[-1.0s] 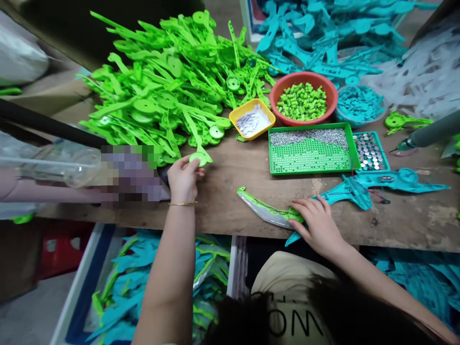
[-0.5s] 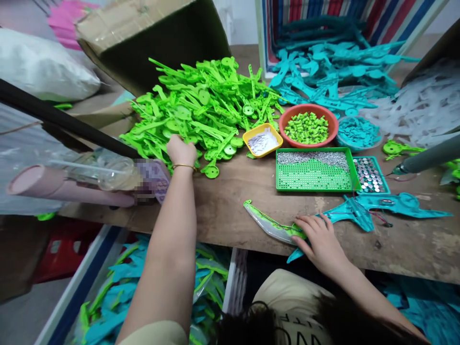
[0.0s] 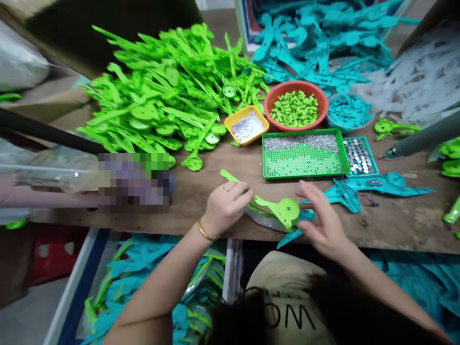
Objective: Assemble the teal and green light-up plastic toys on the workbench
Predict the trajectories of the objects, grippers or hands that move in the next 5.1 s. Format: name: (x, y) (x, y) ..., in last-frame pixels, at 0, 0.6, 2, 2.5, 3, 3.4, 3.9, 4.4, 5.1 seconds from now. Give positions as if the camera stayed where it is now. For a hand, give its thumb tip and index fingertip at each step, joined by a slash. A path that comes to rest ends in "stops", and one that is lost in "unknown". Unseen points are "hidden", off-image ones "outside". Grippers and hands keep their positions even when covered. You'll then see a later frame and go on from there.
teal plastic toy bow body: (346, 193) (346, 193) (346, 193) (347, 191) (344, 191) (344, 191) (345, 190) (350, 189) (362, 183)
green limb half with translucent blade: (264, 219) (261, 214) (259, 219) (260, 219) (252, 219) (252, 221) (249, 224) hidden hidden
green limb cover with round hub: (267, 204) (275, 188) (262, 211) (263, 211) (252, 210) (248, 212) (247, 216) (246, 228) (245, 231)
left hand: (242, 190)/(248, 189) (233, 194)/(232, 189) (238, 200)/(236, 192) (241, 200)/(235, 196) (238, 204)/(230, 197) (232, 205)/(228, 202) (229, 213)/(222, 205) (267, 229)/(264, 224) (275, 231)/(270, 220)
right hand: (297, 220)/(297, 191) (293, 215)/(289, 198) (284, 230)/(278, 215) (281, 234)/(277, 214) (261, 220)/(272, 216) (257, 216)/(264, 211) (263, 227)/(265, 220) (271, 233)/(271, 226) (282, 226)/(284, 221)

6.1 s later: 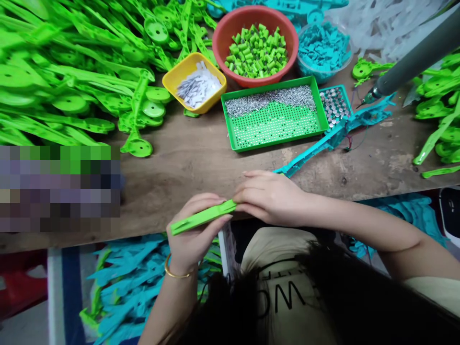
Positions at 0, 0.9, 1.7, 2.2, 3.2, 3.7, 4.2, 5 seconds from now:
teal plastic toy bow body: (336, 134) (360, 144) hidden (297, 170) (300, 163) stops
green limb half with translucent blade: hidden hidden (277, 92) (223, 233) hidden hidden hidden hidden
green limb cover with round hub: (212, 214) (168, 197) (276, 58) (215, 203) hidden hidden hidden hidden
left hand: (228, 215)/(221, 205) (277, 200)/(267, 192) (251, 214)/(263, 204) unknown
right hand: (237, 206)/(237, 204) (255, 198)/(261, 182) unknown

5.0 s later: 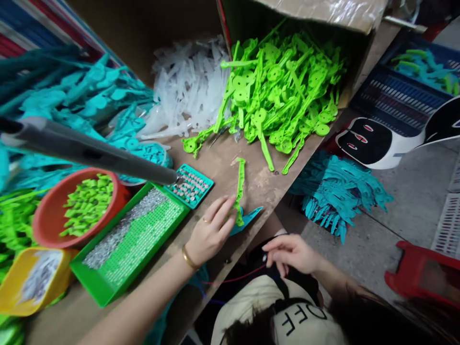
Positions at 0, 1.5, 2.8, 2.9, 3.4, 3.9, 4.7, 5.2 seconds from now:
green ribbed limb half: (240, 187) (244, 200) (246, 193) (246, 192) (247, 186) (247, 185) (244, 193) (245, 191)
left hand: (229, 220)/(241, 214) (243, 228)/(246, 213) (239, 187)/(245, 185) (239, 189)/(245, 187) (245, 195)/(251, 192) (244, 194)/(250, 191) (240, 200)/(241, 196) (242, 200)/(245, 197)
right hand: (270, 256)/(258, 242) (254, 245)/(251, 244) (247, 176)/(248, 178) (247, 176)/(248, 179) (247, 178)/(248, 180) (257, 186)/(247, 180) (248, 198)/(243, 196) (249, 199)/(244, 197)

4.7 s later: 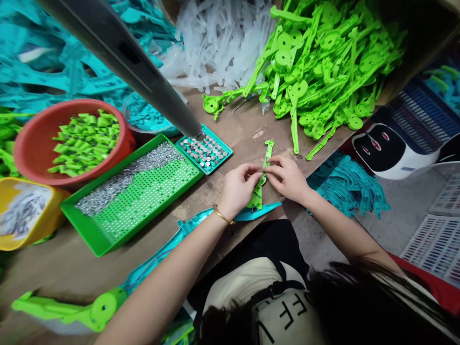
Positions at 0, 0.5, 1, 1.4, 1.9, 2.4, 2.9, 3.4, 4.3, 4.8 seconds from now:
left hand: (261, 174)/(261, 171) (261, 174)/(264, 173) (262, 176)/(265, 176) (262, 178)/(265, 177) (259, 184)/(262, 185) (260, 189)/(262, 188) (259, 191)/(261, 188) (257, 190)/(260, 190) (259, 188)/(265, 175) (252, 192)/(254, 193)
right hand: (268, 174)/(262, 171) (268, 175)/(262, 173) (267, 181)/(263, 176) (267, 177)/(264, 179) (266, 181)/(264, 183) (265, 180)/(266, 184) (263, 181)/(257, 180) (266, 172)/(263, 173) stops

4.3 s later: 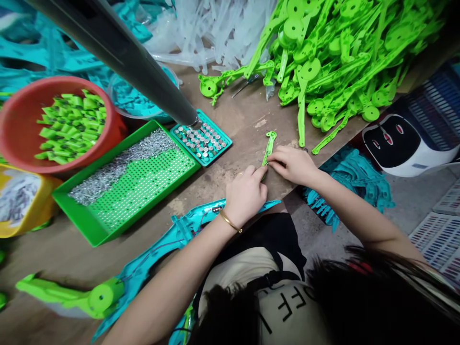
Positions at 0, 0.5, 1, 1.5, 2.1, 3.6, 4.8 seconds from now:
teal plastic toy bow body: (184, 230) (184, 230) (184, 230) (184, 230) (184, 230) (148, 253) (175, 249)
green ribbed limb half: (267, 157) (264, 166) (266, 162) (267, 157) (266, 161) (256, 166) (256, 166)
left hand: (260, 183)/(267, 169) (252, 188)/(253, 188) (252, 190)/(255, 189) (248, 194)/(248, 197) (236, 210)/(241, 201) (213, 213)/(222, 209) (204, 210)/(223, 210)
right hand: (270, 162)/(267, 162) (272, 168)/(266, 164) (260, 186)/(259, 185) (255, 186)/(254, 181) (255, 191)/(250, 188) (223, 225)/(222, 208) (228, 218)/(221, 199)

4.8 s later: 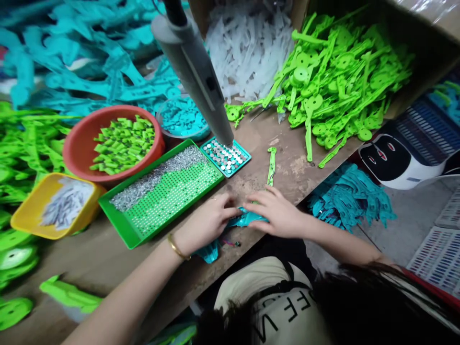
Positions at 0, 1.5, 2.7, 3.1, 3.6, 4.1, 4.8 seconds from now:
translucent plastic blade insert: hidden (310, 140) (277, 181) (279, 182) (279, 182) (279, 182) hidden
left hand: (229, 214)/(243, 215) (281, 217)/(267, 199) (282, 217)/(266, 197) (279, 217)/(274, 197) (278, 216)/(273, 196) (280, 217)/(273, 197) (273, 204)/(270, 215)
right hand: (251, 221)/(244, 204) (303, 162)/(308, 156) (274, 185)/(281, 185) (276, 159)/(277, 154) (277, 153)/(278, 150) (270, 88)/(267, 92) (284, 179)/(290, 145)

